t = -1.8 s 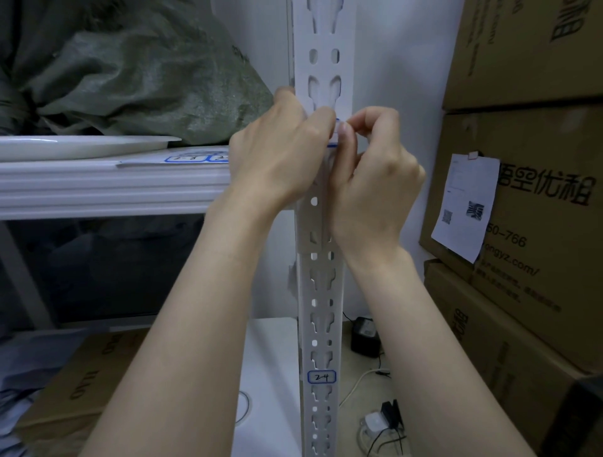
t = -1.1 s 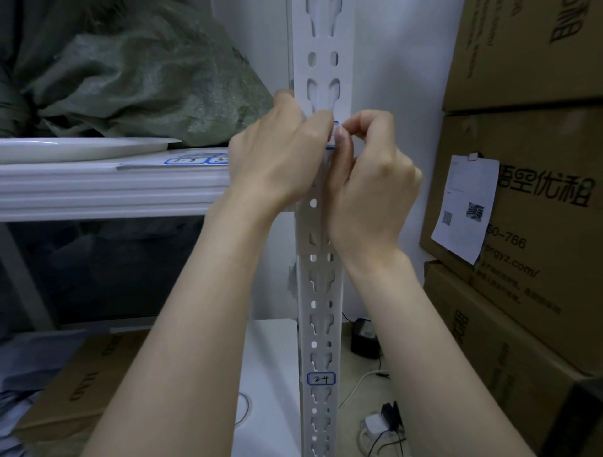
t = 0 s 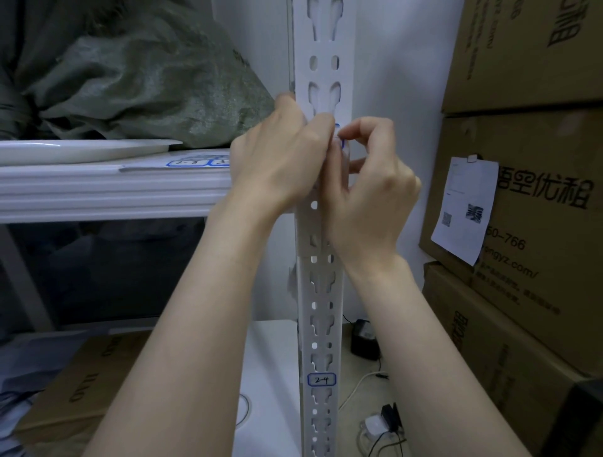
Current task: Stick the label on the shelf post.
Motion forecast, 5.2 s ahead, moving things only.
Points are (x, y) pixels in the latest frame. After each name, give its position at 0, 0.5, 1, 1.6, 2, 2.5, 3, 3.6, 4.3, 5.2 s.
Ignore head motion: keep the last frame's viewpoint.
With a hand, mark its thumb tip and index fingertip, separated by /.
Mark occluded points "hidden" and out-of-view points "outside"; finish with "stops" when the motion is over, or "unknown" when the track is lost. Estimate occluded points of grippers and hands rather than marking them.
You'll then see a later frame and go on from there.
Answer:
right hand: (341, 133)/(350, 135) (348, 131)/(351, 137) (346, 130)/(350, 136) (346, 134)/(358, 134) (346, 133)/(348, 140) (344, 138)/(351, 137) (344, 136)/(346, 143) (342, 139)/(346, 143) (339, 141)/(345, 143) (341, 143)/(344, 147)

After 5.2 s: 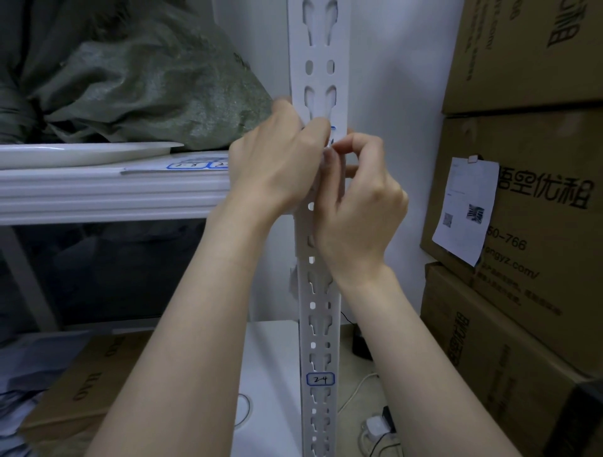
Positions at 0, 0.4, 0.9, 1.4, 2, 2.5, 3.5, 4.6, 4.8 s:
left hand: (313, 115)/(299, 128) (313, 113)/(297, 126) (312, 114)/(299, 127) (307, 115)/(297, 123) (309, 115)/(300, 127) (319, 111)/(314, 106) (318, 135)/(320, 135) (321, 130)/(333, 138) (310, 132)/(307, 121)
right hand: (337, 145)/(340, 149) (336, 148)/(347, 143) (338, 147)/(340, 152) (340, 149)/(339, 157) (343, 151)/(340, 159) (341, 137)/(338, 143) (334, 139)/(362, 130) (330, 136)/(355, 141) (334, 131)/(345, 141)

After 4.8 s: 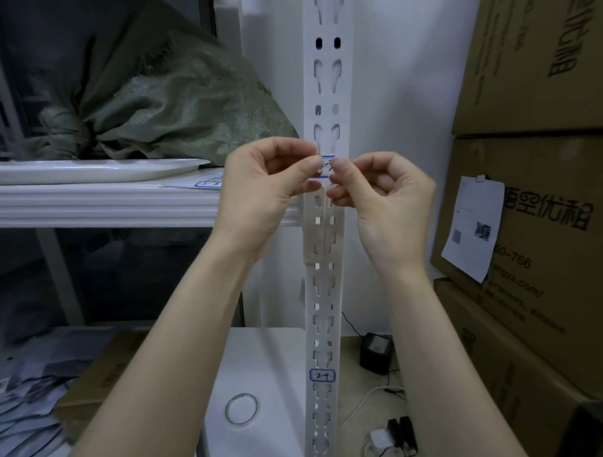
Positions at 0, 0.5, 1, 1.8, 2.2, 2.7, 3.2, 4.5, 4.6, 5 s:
right hand: (336, 162)/(345, 169) (340, 152)/(343, 148) (349, 156)/(348, 160) (349, 155)/(347, 162) (350, 158)/(347, 162) (345, 156)/(344, 162) (345, 158)/(352, 158) (344, 156)/(343, 162) stops

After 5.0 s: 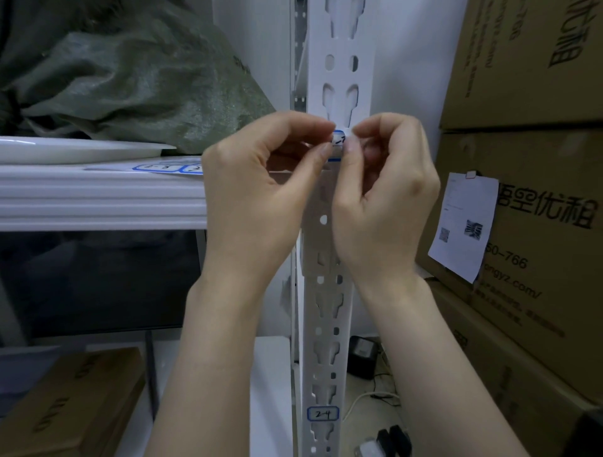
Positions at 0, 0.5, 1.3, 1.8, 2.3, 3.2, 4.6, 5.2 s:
right hand: (361, 137)/(360, 138) (362, 137)/(356, 143) (359, 144)/(354, 146) (357, 139)/(355, 144) (354, 145)/(354, 150) (351, 144)/(353, 141) (353, 140)/(358, 132) (350, 145)/(347, 145)

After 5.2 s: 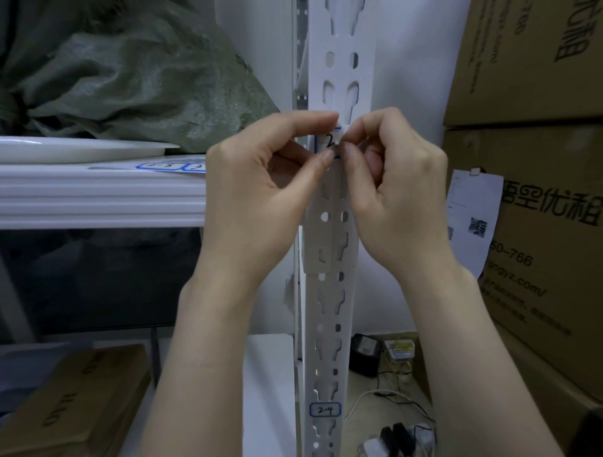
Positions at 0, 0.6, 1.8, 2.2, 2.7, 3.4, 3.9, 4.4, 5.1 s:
blue-bordered white label piece: (336, 140) (336, 141) (332, 140) (326, 116) (300, 106) (255, 113) (247, 128) (249, 133) (249, 136)
left hand: (328, 149)/(330, 114) (328, 151)/(331, 115) (325, 112)/(312, 77) (315, 118)/(298, 92) (293, 106)/(311, 106) (249, 111)/(256, 106) (243, 117)/(229, 106) (239, 135)/(233, 107) (241, 130)/(255, 125)
right hand: (350, 142)/(347, 142) (348, 146)/(347, 143) (320, 145)/(327, 142) (327, 123)/(325, 118) (304, 125)/(294, 103) (264, 128)/(258, 94) (255, 139)/(243, 112) (256, 146)/(252, 134) (252, 151)/(241, 133)

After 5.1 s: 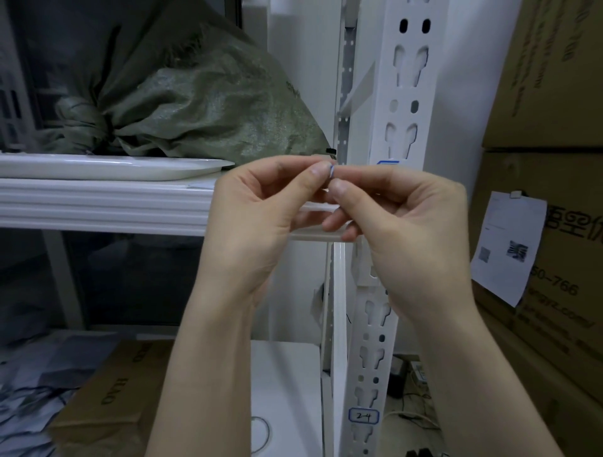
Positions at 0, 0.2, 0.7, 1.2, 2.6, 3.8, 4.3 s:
blue-bordered white label piece: (332, 172) (326, 172) (297, 172) (161, 142) hidden hidden hidden
left hand: (329, 169)/(336, 163) (320, 174)/(328, 164) (292, 163)/(292, 164) (157, 138)/(164, 134) (372, 138)/(369, 142) (390, 165)/(387, 151) (399, 160)/(389, 152)
right hand: (331, 183)/(326, 170) (333, 186)/(322, 171) (305, 190)/(298, 165) (227, 194)/(223, 169) (452, 140)/(462, 167) (411, 167)/(411, 148) (413, 169)/(412, 152)

